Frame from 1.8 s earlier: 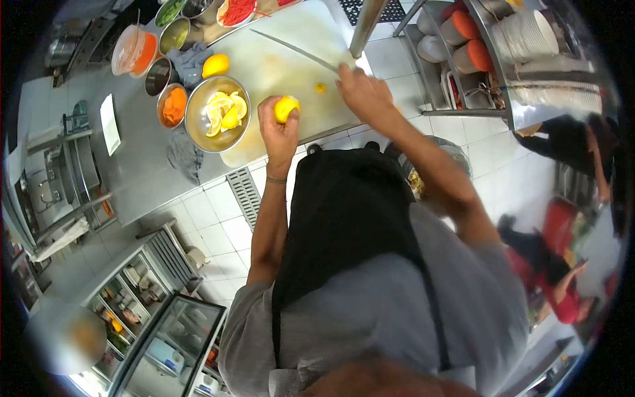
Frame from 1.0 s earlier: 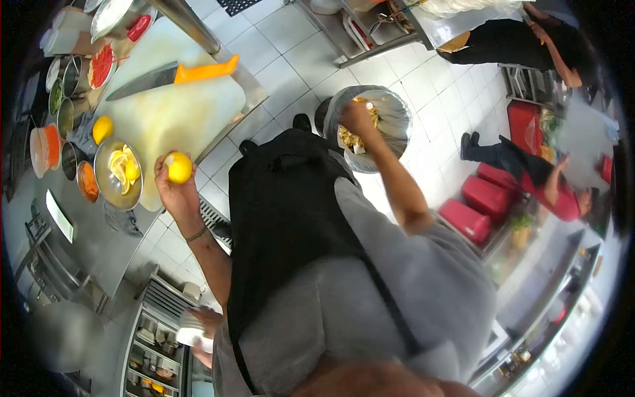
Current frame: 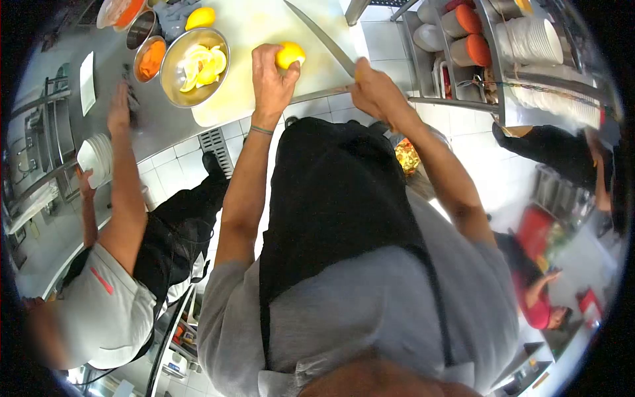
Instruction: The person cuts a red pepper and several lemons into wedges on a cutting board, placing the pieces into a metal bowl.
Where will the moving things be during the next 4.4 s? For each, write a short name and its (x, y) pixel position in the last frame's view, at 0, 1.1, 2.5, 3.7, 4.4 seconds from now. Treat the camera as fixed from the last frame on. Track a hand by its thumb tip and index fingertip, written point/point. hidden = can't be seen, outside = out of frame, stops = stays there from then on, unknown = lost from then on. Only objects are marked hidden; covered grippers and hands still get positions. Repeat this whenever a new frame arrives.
chef's knife with orange handle: (335, 52) (329, 83) (335, 85) (307, 60) (293, 64)
lemon: (290, 56) (281, 47) (283, 61) (277, 64) (274, 67)
left hand: (295, 64)/(281, 45) (287, 54)/(273, 42) (289, 73)/(279, 57) (283, 72)/(272, 58) (282, 76)/(272, 61)
right hand: (354, 84)/(358, 73) (360, 116)/(365, 115) (372, 119)/(369, 109) (337, 89)/(339, 82) (321, 89)/(322, 82)

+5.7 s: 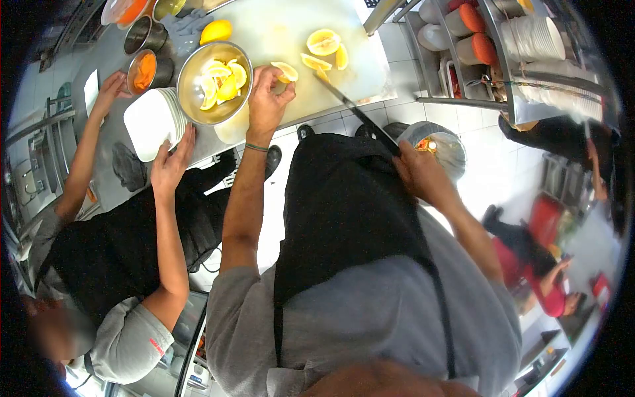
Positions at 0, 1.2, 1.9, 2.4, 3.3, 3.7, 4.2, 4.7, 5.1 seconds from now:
chef's knife with orange handle: (365, 119) (307, 88) (371, 117) (336, 115) (366, 84) (357, 83) (326, 64) (348, 81) (324, 67)
lemon: (285, 72) (286, 74) (322, 61) (328, 45) (319, 64) (310, 60) (312, 67) (308, 64) (306, 68)
left hand: (293, 86)/(282, 73) (299, 92)/(282, 76) (336, 62)/(311, 51) (239, 55)/(212, 55) (321, 79)/(322, 66) (311, 74)/(310, 62) (311, 76)/(310, 65) (309, 76)/(308, 65) (307, 79)/(306, 70)
right hand: (396, 161)/(404, 154) (339, 113)/(343, 107) (383, 141)/(379, 133) (366, 145)/(367, 136) (405, 115)/(402, 107) (404, 111)/(399, 103) (370, 88)/(368, 81) (396, 107)/(392, 101) (365, 90)/(364, 85)

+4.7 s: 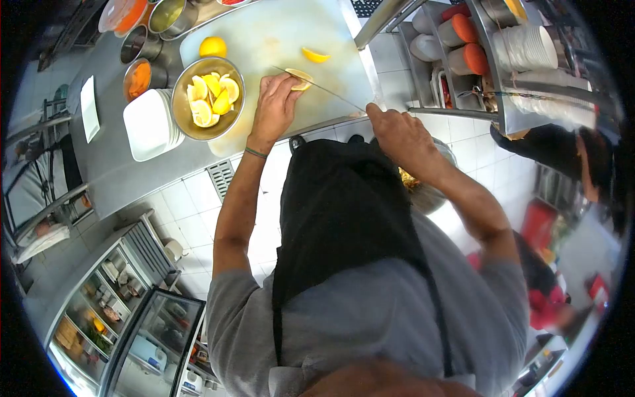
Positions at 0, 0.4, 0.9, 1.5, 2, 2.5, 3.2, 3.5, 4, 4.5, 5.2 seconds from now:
chef's knife with orange handle: (337, 97) (314, 82) (319, 94) (319, 101) (335, 89) (337, 113) (357, 110) (365, 116) (354, 113) (315, 83) (277, 65)
lemon: (299, 79) (297, 84) (295, 80) (299, 89) (294, 87) (311, 62) hidden hidden hidden hidden hidden
lemon: (212, 48) (212, 48) (212, 48) (212, 48) (212, 48) (212, 48) (228, 29) (320, 89) (308, 85) (306, 91) (279, 105)
left hand: (300, 92)/(298, 81) (297, 95)/(297, 85) (297, 94)/(297, 85) (293, 100)/(292, 91) (297, 105)/(281, 89) (316, 64)/(314, 56) (247, 33)/(225, 22) (332, 91)/(316, 71) (307, 79)/(304, 74) (305, 85)/(303, 80) (283, 96)/(275, 92)
right hand: (384, 123)/(380, 118) (354, 106)/(353, 100) (359, 115)/(357, 111) (363, 123)/(363, 120) (357, 117)/(363, 114) (339, 129)/(342, 136) (369, 142)/(377, 143) (383, 149)/(387, 145) (392, 148)/(392, 143) (347, 104)/(349, 100) (342, 59)/(344, 52)

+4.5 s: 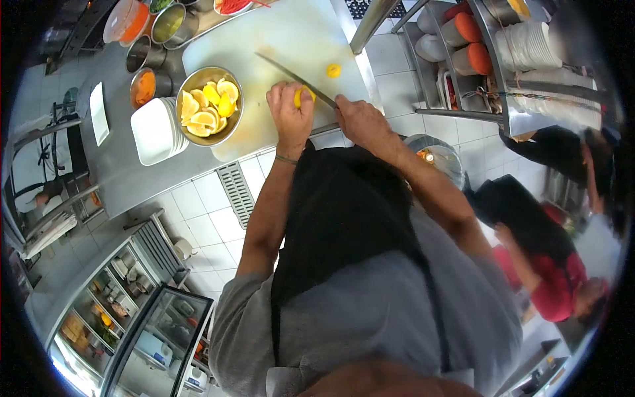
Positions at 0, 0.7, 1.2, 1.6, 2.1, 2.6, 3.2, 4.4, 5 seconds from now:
chef's knife with orange handle: (313, 89) (275, 72) (275, 72) (265, 62) (356, 106) (348, 122) (303, 84) (309, 94) (303, 96)
lemon: (303, 97) (278, 112) (278, 118) (275, 126) (293, 83) (290, 81) (289, 82) (290, 102) (287, 107)
left hand: (301, 92)/(299, 88) (280, 103)/(273, 100) (288, 121)/(276, 106) (282, 130)/(269, 114) (298, 91)/(284, 78) (294, 88)/(280, 76) (293, 93)/(279, 80) (296, 111)/(286, 96) (294, 113)/(283, 100)
right hand: (343, 110)/(345, 105) (337, 65)/(340, 58) (425, 145)/(426, 140) (292, 95)/(284, 74) (373, 142)/(384, 135) (376, 159)/(385, 156) (325, 109)/(331, 106) (340, 123)/(342, 114) (337, 121)/(338, 115)

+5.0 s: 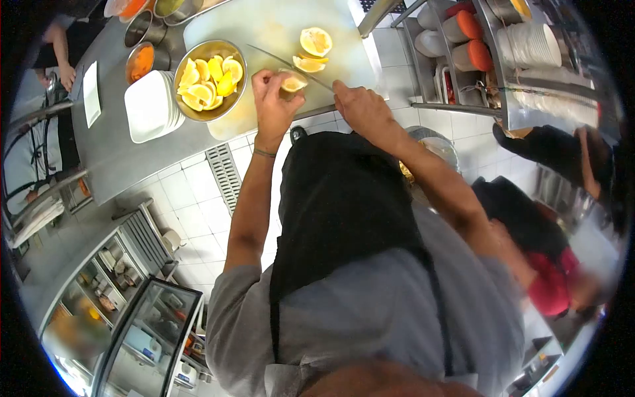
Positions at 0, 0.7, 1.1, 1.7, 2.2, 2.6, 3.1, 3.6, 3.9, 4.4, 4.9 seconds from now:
chef's knife with orange handle: (308, 75) (301, 76) (325, 99) (307, 90) (371, 71) (376, 119) (379, 130) (399, 117) (368, 81) (353, 90) (320, 70)
lemon: (293, 82) (295, 80) (295, 85) (294, 87) (302, 69) (239, 88) (315, 35) (315, 35) (311, 57) (309, 68) (306, 70)
left hand: (299, 90)/(289, 75) (299, 90)/(290, 75) (297, 94)/(287, 80) (299, 98)/(288, 82) (314, 63)/(303, 58) (266, 76)/(249, 68) (317, 71)/(307, 64) (311, 54)/(292, 26) (317, 68)/(309, 50) (311, 83)/(307, 65) (307, 88)/(301, 68)
right hand: (343, 99)/(344, 94) (334, 103)/(338, 96) (359, 124)/(363, 113) (333, 111)/(338, 104) (391, 110)/(393, 103) (396, 148)/(398, 147) (405, 167)/(401, 160) (405, 149)/(410, 148) (385, 115)/(391, 113) (392, 120)/(390, 114) (354, 95)/(357, 89)

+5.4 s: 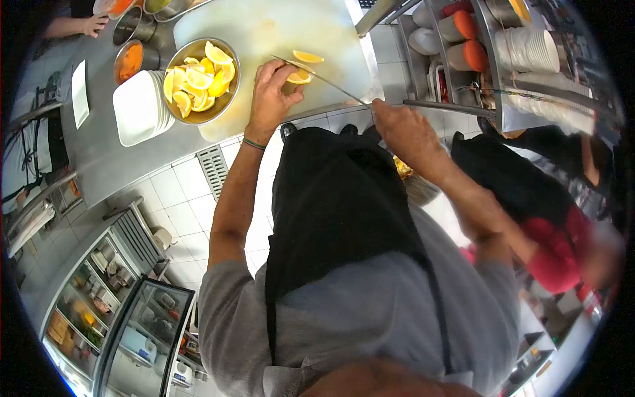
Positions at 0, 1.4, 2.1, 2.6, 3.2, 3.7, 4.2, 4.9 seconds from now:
chef's knife with orange handle: (339, 89) (317, 90) (298, 84) (328, 108) (298, 41) (293, 37) (301, 49) (301, 49)
metal bowl of lemon wedges: (201, 80) (201, 80) (201, 80) (201, 80) (202, 76) (206, 72) (187, 53) (187, 53)
lemon: (299, 75) (289, 83) (288, 85) (304, 60) hidden hidden hidden hidden
left hand: (300, 88)/(296, 69) (294, 93)/(285, 78) (292, 97)/(281, 79) (316, 62)/(312, 55) (201, 112)/(191, 112) (201, 102)/(191, 87) (203, 89)/(204, 82) (327, 242)/(335, 232)
right hand: (380, 115)/(380, 109) (354, 119)/(356, 113) (330, 110)/(334, 106) (343, 129)/(341, 128) (326, 75)/(325, 61) (327, 77)/(324, 56) (366, 179)/(371, 170) (396, 283)/(401, 280)

